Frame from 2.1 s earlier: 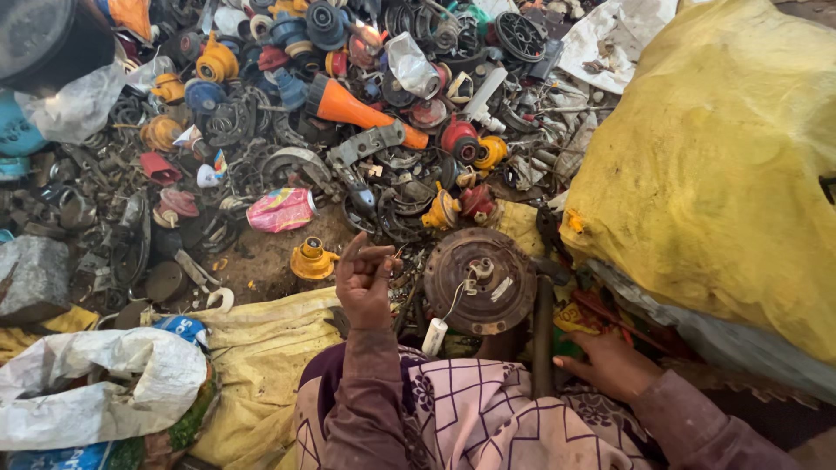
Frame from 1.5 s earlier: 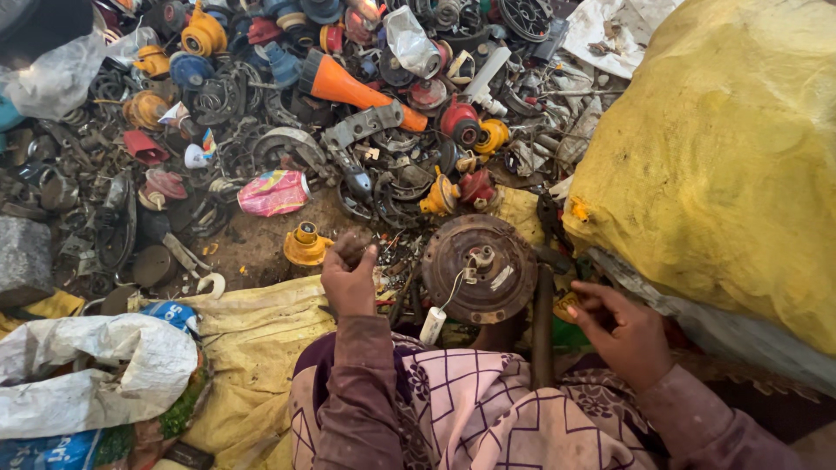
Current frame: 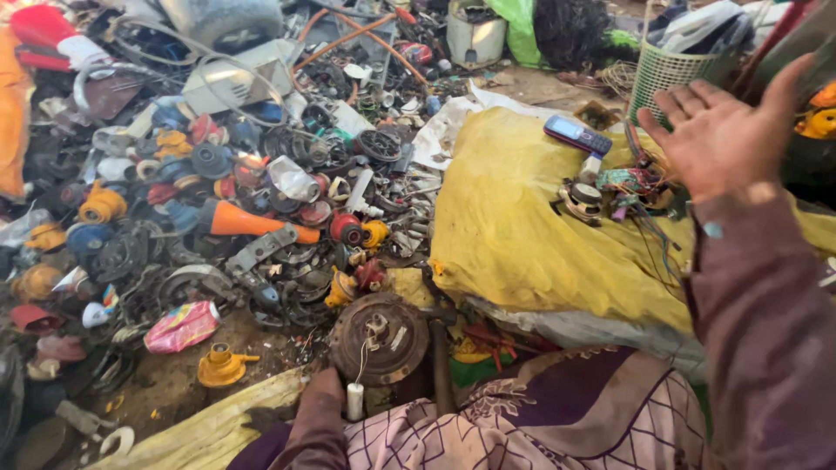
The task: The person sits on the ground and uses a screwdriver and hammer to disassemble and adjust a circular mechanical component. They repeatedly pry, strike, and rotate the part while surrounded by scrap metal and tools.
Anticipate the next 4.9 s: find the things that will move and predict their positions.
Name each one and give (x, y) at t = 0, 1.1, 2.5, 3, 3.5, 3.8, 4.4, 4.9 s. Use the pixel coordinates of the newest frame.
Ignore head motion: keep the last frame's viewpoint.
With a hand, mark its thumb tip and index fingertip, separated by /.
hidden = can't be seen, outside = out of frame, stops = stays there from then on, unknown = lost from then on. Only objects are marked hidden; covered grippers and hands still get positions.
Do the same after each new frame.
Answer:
green-handled screwdriver: hidden (253, 432) (525, 397) (533, 392) (507, 317) (491, 326) (486, 314) (480, 319)
round rusty fan motor housing: (379, 338) (379, 338) (390, 339) (394, 340) (396, 339) stops
left hand: (371, 376)/(367, 364) (237, 461)/(230, 436) (423, 376)/(371, 312) (412, 382)/(369, 306) (423, 381)/(385, 301) (425, 382)/(389, 303) (427, 382)/(392, 305) (431, 384)/(405, 304)
right hand: (807, 58)/(692, 69) (559, 348)/(538, 350) (536, 403)/(519, 385) (532, 415)/(527, 386) (515, 331)/(506, 302) (495, 335)/(494, 316) (493, 317)/(491, 304) (492, 329)/(487, 313)

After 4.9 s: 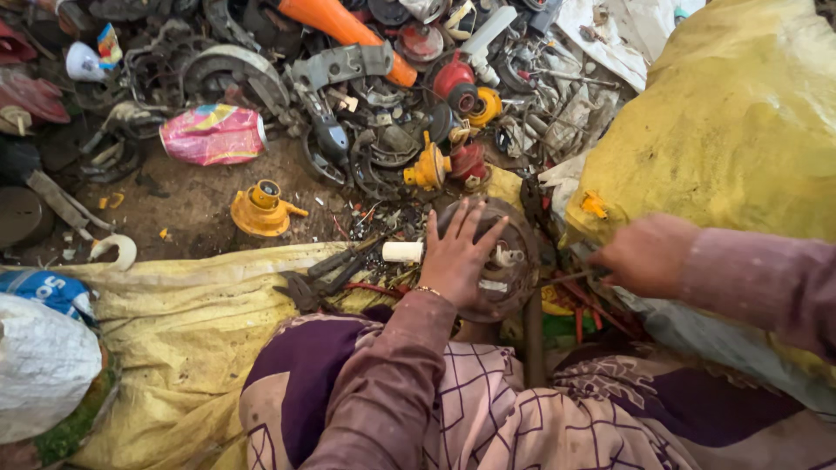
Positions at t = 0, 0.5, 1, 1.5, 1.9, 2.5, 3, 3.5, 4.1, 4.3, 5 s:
green-handled screwdriver: (585, 273) (582, 270) (583, 263) (575, 278) (590, 272) (570, 273) (554, 278) (562, 270) (573, 260) (569, 260) (578, 275)
left hand: (497, 318)/(504, 219) (492, 314)/(493, 211) (489, 312)/(486, 211) (490, 312)/(505, 215) (489, 310)/(492, 211) (485, 310)/(488, 210) (481, 310)/(482, 213) (479, 298)/(467, 201) (120, 441)/(61, 434) outside (386, 342)/(406, 315)
right hand: (602, 294)/(593, 269) (631, 267)/(597, 252) (589, 269)/(585, 259) (621, 280)/(585, 265) (585, 291)/(578, 261) (596, 283)/(581, 249) (597, 296)/(600, 269) (580, 272)/(587, 263) (582, 252)/(609, 251) (569, 263)/(596, 260) (570, 279)/(578, 259)

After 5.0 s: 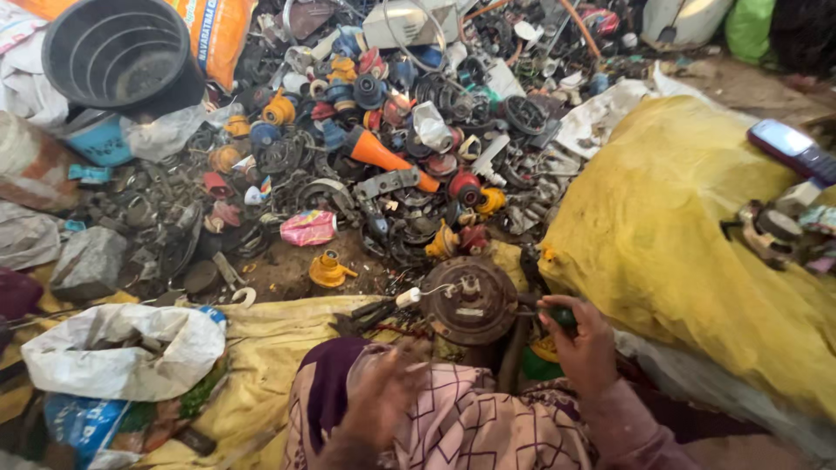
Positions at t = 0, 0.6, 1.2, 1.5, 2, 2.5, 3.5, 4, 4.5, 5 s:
green-handled screwdriver: (549, 313) (540, 287) (547, 305) (549, 303) (551, 302) (550, 303) (521, 289) (543, 283) (540, 276) (549, 281)
left hand: (389, 354)/(410, 342) (258, 366)/(296, 329) (204, 152)/(319, 111) (53, 81)/outside (12, 72)/(160, 5) (8, 100)/(173, 36) (341, 312)/(375, 305) (310, 278)/(312, 257) (406, 334)/(401, 325) (510, 302)/(509, 285)
right hand: (542, 316)/(548, 300) (533, 293)/(546, 269) (536, 308)/(563, 276) (538, 306)/(570, 273) (539, 300)/(573, 269) (544, 298)/(556, 272) (509, 290)/(515, 263) (534, 291)/(546, 255) (530, 286)/(541, 250) (538, 293)/(545, 253)

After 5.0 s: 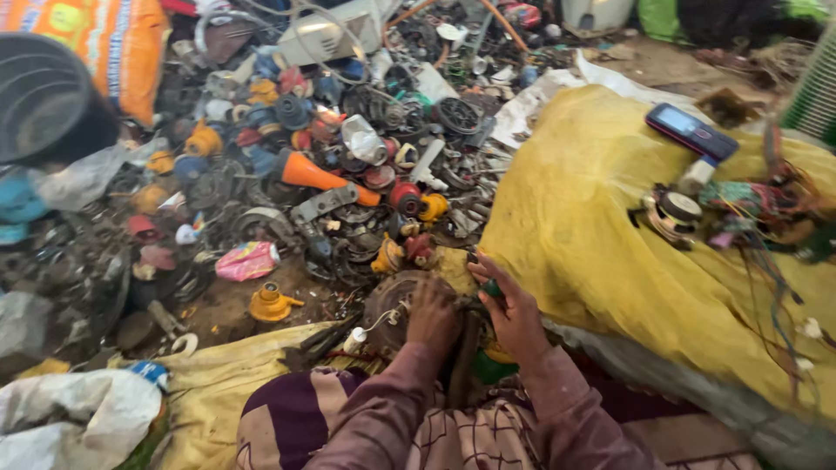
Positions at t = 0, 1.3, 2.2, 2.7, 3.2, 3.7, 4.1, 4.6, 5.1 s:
green-handled screwdriver: (489, 285) (563, 304) (566, 312) (608, 297) (593, 272) (530, 301) (531, 300) (528, 301) (527, 305)
left hand: (460, 308)/(458, 290) (460, 320)/(466, 300) (458, 308)/(458, 298) (469, 308)/(459, 291) (467, 323)/(470, 308) (474, 311)/(472, 301) (470, 324)/(473, 316) (475, 316)/(474, 314) (471, 317)/(473, 306)
right hand: (481, 298)/(480, 258) (705, 407)/(675, 345) (606, 434)/(615, 423) (628, 386)/(676, 401) (622, 330)/(649, 337) (552, 315)/(566, 301) (549, 310)/(556, 298) (545, 308)/(552, 295) (542, 315)/(545, 298)

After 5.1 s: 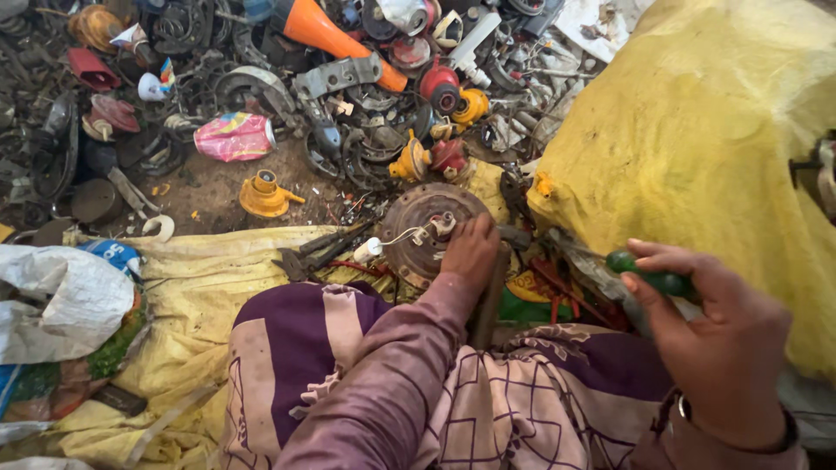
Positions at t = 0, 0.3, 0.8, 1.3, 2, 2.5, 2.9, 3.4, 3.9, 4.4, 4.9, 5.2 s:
green-handled screwdriver: (614, 261) (613, 257) (605, 261) (604, 260) (602, 261) (601, 260) (604, 260) (606, 261) (601, 299) (541, 296) (555, 301) (549, 304)
left hand: (493, 243)/(496, 232) (494, 240)/(496, 229) (493, 245)/(493, 235) (495, 246)/(493, 236) (495, 244)/(495, 233) (494, 245)/(503, 227) (494, 248)/(502, 232) (492, 249)/(497, 231) (388, 230)/(372, 230) (363, 215)/(364, 217) (372, 216)/(374, 219) (373, 217)/(377, 220)
right hand: (632, 276)/(645, 258) (628, 272)/(642, 256) (622, 273)/(633, 256) (620, 272)/(632, 258) (616, 274)/(623, 256) (612, 269)/(620, 254) (613, 272)/(621, 254) (612, 271)/(624, 252) (617, 319)/(636, 313) (555, 319)/(568, 318) (568, 329)/(560, 299) (550, 329)/(552, 300)

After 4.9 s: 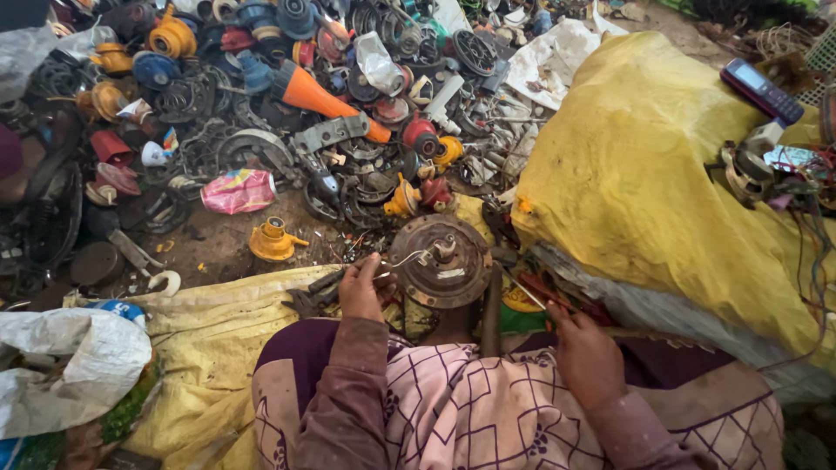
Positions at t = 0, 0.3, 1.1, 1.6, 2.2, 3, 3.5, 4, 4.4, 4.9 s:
green-handled screwdriver: (546, 309) (542, 311) (551, 291) (554, 305) (525, 291) (549, 285) (556, 284) stops
left hand: (373, 251)/(375, 254) (374, 252)/(377, 255) (374, 254)/(375, 254) (407, 273)/(379, 273) (412, 279)/(391, 285) (479, 253)/(478, 247) (477, 244)/(476, 242) (480, 228)/(479, 225) (454, 256)/(455, 249) (462, 283)/(400, 238)
right hand: (562, 332)/(550, 306) (547, 334)/(544, 307) (553, 302)/(559, 278) (559, 320)/(561, 298) (527, 306)/(527, 287) (561, 294)/(554, 290) (572, 294)/(563, 287) (572, 296)/(563, 289) stops

